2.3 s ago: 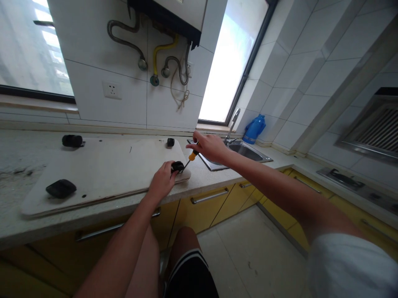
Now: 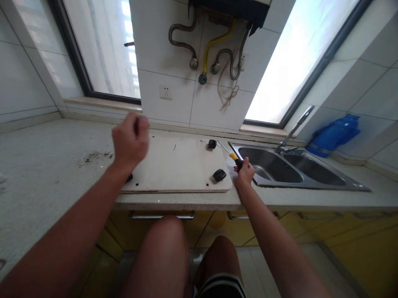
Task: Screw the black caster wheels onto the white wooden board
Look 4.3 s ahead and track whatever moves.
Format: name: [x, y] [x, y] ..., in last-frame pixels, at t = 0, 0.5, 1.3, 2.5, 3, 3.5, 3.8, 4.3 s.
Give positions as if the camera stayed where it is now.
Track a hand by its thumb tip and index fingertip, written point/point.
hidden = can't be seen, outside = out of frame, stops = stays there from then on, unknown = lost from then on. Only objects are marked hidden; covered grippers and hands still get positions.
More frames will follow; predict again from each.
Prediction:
yellow and black screwdriver: [234, 156] [231, 157] [232, 158] [252, 221] [245, 222] [241, 223] [240, 221] [237, 222]
left hand: [145, 118]/[148, 125] [93, 159]/[91, 160] [95, 158]/[92, 159] [232, 196]/[213, 180] [235, 202]/[213, 185] [238, 199]/[216, 186] [234, 197]/[215, 184] [230, 193]/[212, 183]
right hand: [245, 156]/[239, 161] [244, 156]/[238, 161] [244, 156]/[239, 160] [305, 233]/[266, 223] [292, 238]/[260, 226] [282, 239]/[255, 228] [279, 241]/[256, 230] [269, 245]/[257, 234]

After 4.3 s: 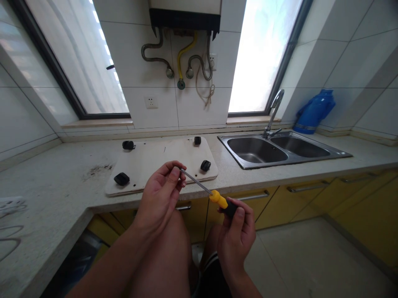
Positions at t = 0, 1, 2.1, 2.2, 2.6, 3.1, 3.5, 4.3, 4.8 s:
yellow and black screwdriver: [215, 197] [229, 190] [224, 150] [225, 151] [223, 155] [217, 156] [214, 155] [208, 153] [207, 155]
small metal screw: [181, 170] [204, 161] [214, 160] [216, 161] [215, 161] hidden hidden hidden hidden
left hand: [186, 167]/[182, 166] [204, 154]/[202, 149] [203, 167]/[203, 159] [203, 166]/[203, 158] [202, 165]/[204, 158] [201, 166]/[203, 159] [201, 165]/[204, 160] [207, 158]/[210, 157] [207, 159]/[209, 158]
right hand: [239, 208]/[232, 203] [248, 200]/[246, 199] [225, 140]/[228, 134] [226, 139]/[229, 133] [222, 148]/[224, 141] [213, 150]/[216, 145] [207, 150]/[211, 152] [203, 153]/[206, 146] [202, 153]/[210, 145]

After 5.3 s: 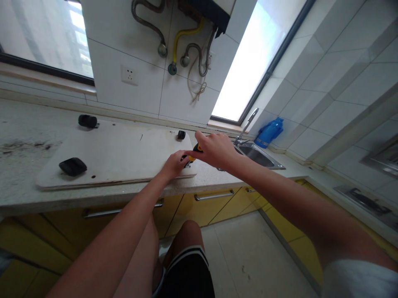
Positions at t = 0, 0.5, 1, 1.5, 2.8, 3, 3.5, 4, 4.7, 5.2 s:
yellow and black screwdriver: [195, 152] [195, 151] [196, 151] [199, 154] stops
right hand: [189, 149]/[199, 142] [190, 152]/[195, 143] [193, 154]/[194, 143] [196, 150]/[205, 143] [199, 148]/[216, 149] [202, 149]/[221, 151] [203, 159]/[204, 147] [196, 156]/[206, 147] [201, 153]/[207, 146] [200, 153]/[207, 146]

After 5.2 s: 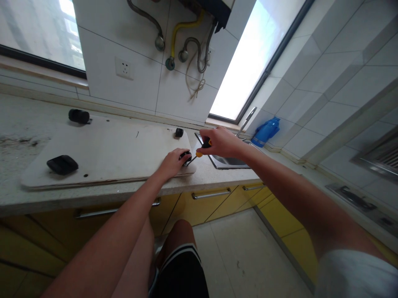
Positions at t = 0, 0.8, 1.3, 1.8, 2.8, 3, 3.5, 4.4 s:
right hand: [198, 151]/[206, 145] [197, 146]/[204, 141] [196, 147]/[204, 141] [197, 147]/[204, 141] [196, 147]/[204, 141] [196, 147]/[203, 139] [197, 145]/[203, 134] [195, 149]/[205, 143]

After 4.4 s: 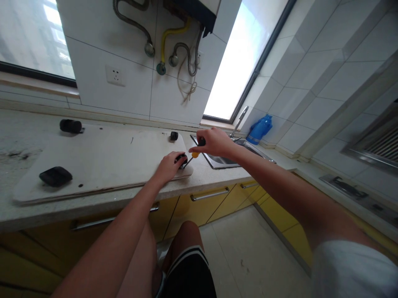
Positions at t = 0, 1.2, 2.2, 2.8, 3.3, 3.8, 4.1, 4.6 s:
yellow and black screwdriver: [196, 152] hidden [195, 145] [195, 145] [204, 150] [201, 213] [202, 216] [205, 219]
small metal screw: hidden hidden hidden hidden [103, 130] [183, 165] [192, 169] [200, 172]
left hand: [185, 157]/[187, 154] [188, 160]/[186, 148] [4, 154]/outside [17, 135]/[13, 133] [104, 127]/[100, 120] [187, 163]/[181, 155] [201, 170]/[191, 162] [208, 173]/[198, 165]

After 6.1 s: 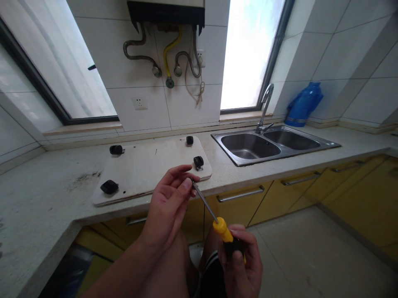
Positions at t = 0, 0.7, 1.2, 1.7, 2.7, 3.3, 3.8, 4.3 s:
yellow and black screwdriver: [220, 225] [219, 222] [224, 213] [241, 186] [209, 139] [194, 145] stops
small metal screw: [192, 180] [195, 178] [205, 170] [218, 156] [188, 156] [191, 166] hidden hidden
left hand: [195, 178]/[191, 168] [199, 178]/[191, 169] [210, 170]/[204, 165] [200, 158]/[198, 152] [202, 170]/[200, 154] [204, 169]/[201, 156] stops
right hand: [237, 249]/[232, 237] [236, 241]/[230, 229] [237, 229]/[231, 220] [248, 193]/[251, 192] [208, 131]/[219, 122] [185, 143]/[190, 135] [186, 143]/[191, 134] [189, 139]/[188, 133]

